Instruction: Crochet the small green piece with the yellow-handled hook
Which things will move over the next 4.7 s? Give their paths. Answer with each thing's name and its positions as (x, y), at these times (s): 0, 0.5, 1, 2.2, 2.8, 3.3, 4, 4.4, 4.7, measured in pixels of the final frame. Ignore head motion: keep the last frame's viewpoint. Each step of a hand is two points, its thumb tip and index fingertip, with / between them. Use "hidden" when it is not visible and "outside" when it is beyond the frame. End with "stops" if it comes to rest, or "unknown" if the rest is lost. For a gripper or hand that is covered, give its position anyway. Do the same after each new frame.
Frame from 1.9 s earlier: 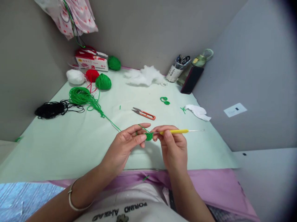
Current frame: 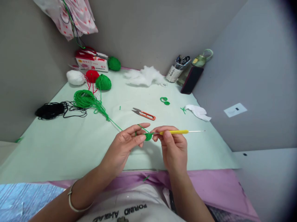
yellow-handled crochet hook: (176, 132) (185, 153) (162, 169) (177, 130) (184, 149) (172, 150) (181, 135) (181, 150) (178, 141)
loose bundle of green yarn: (86, 99) (86, 99) (86, 100) (91, 102) (97, 106) (98, 106) (100, 106) (102, 108) (102, 108)
left hand: (150, 134)/(151, 125) (145, 135)/(145, 122) (150, 137)/(148, 122) (149, 134)/(150, 126) (147, 131)/(149, 123) stops
right hand: (164, 131)/(157, 132) (163, 143)/(155, 139) (152, 147)/(145, 141) (168, 130)/(159, 133) (161, 138)/(153, 136) (158, 137)/(152, 134) (166, 134)/(157, 135) (159, 140)/(152, 136) (157, 137)/(150, 135)

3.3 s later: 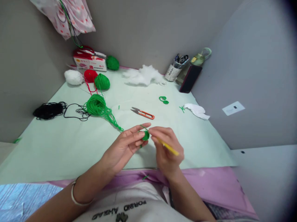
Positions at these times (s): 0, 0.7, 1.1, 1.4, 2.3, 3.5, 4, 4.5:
yellow-handled crochet hook: (170, 149) (179, 133) (179, 149) (177, 140) (181, 136) (176, 136) (174, 155) (175, 135)
loose bundle of green yarn: (97, 105) (98, 105) (100, 107) (101, 107) (103, 108) (107, 112) (107, 111) (111, 113)
left hand: (146, 129)/(149, 123) (146, 134)/(146, 123) (145, 132)/(146, 123) (150, 135)/(148, 121) (145, 135)/(146, 124) (149, 135)/(149, 123) (146, 136)/(144, 122) (149, 135)/(148, 122)
right hand: (157, 136)/(150, 133) (165, 133)/(156, 133) (158, 138)/(150, 135) (155, 136)/(148, 134) (163, 134)/(154, 134) (159, 132)/(153, 132) (154, 142)/(146, 138) (161, 132)/(154, 132)

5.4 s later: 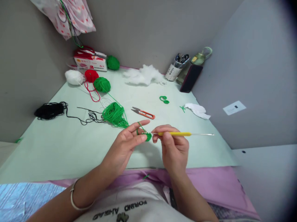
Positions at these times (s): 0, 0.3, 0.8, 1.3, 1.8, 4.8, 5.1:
yellow-handled crochet hook: (179, 134) (162, 158) (177, 132) (167, 158) (179, 139) (49, 155) (154, 142)
small green crochet piece: (148, 136) (145, 139) (148, 136) (144, 136) (148, 136) (19, 167) (122, 147)
loose bundle of green yarn: (114, 114) (113, 114) (116, 115) (116, 116) (118, 119) (134, 92) (134, 92)
left hand: (150, 133)/(150, 121) (150, 132)/(150, 123) (148, 134)/(149, 123) (148, 134)/(145, 120) (151, 134)/(149, 122) outside/(2, 162) (126, 135)/(126, 140)
right hand: (164, 132)/(155, 133) (154, 139)/(148, 134) (164, 130)/(157, 131) (152, 144)/(144, 139) (158, 135)/(150, 134) (114, 106)/(107, 97) (138, 143)/(129, 141)

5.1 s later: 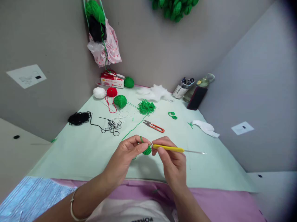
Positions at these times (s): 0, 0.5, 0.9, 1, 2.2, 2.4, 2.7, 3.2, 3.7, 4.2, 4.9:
yellow-handled crochet hook: (173, 149) (182, 146) (180, 143) (181, 140) (171, 164) (189, 148) (181, 145) (185, 143) (165, 172) (186, 151) (185, 151)
small green crochet piece: (147, 150) (158, 145) (157, 146) (157, 145) (155, 144) (152, 142) (156, 145) (155, 146) (154, 147) (153, 145) (157, 150)
left hand: (151, 141)/(149, 146) (160, 143)/(158, 132) (158, 143)/(157, 134) (157, 142)/(157, 135) (159, 142)/(156, 131) (156, 139)/(156, 133) (159, 143)/(155, 131) (156, 144)/(154, 132) (158, 147)/(151, 131) (156, 143)/(154, 132) (161, 147)/(157, 132)
right hand: (159, 149)/(153, 146) (168, 143)/(164, 141) (167, 141)/(162, 141) (171, 138)/(164, 141) (159, 150)/(154, 143) (169, 144)/(164, 142) (166, 141)/(162, 141) (172, 142)/(165, 144) (159, 153)/(151, 148) (169, 145)/(163, 146) (169, 147)/(164, 148)

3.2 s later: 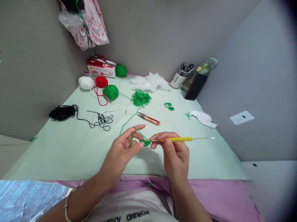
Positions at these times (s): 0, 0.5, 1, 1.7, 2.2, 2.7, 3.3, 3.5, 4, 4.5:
yellow-handled crochet hook: (180, 139) (156, 173) (180, 148) (180, 149) (176, 154) (176, 157) (176, 136) (179, 139) (178, 158) (168, 164)
left hand: (147, 140)/(145, 126) (149, 143)/(142, 125) (146, 139)/(145, 126) (151, 144)/(149, 126) (153, 144)/(147, 123) (149, 139)/(152, 130) (147, 141)/(147, 130) (146, 143)/(147, 132) (149, 140)/(149, 130) (150, 140)/(152, 132)
right hand: (165, 138)/(157, 141) (150, 150)/(140, 145) (161, 142)/(154, 143) (161, 144)/(154, 145) (154, 144)/(149, 139) (158, 143)/(152, 139) (166, 135)/(158, 138) (167, 138)/(158, 142) (157, 147)/(150, 144) (154, 147)/(147, 143)

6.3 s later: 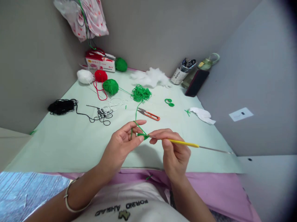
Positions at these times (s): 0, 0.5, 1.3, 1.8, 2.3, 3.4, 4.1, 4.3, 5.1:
yellow-handled crochet hook: (186, 144) (172, 159) (178, 136) (185, 147) (178, 138) (181, 135) (177, 133) (179, 129) (173, 149)
right hand: (165, 138)/(155, 139) (155, 142)/(148, 139) (161, 133)/(155, 134) (160, 141)/(151, 139) (161, 135)/(153, 137) (162, 134)/(154, 135) (160, 131)/(152, 132) (169, 130)/(158, 136) (152, 139)/(145, 137)

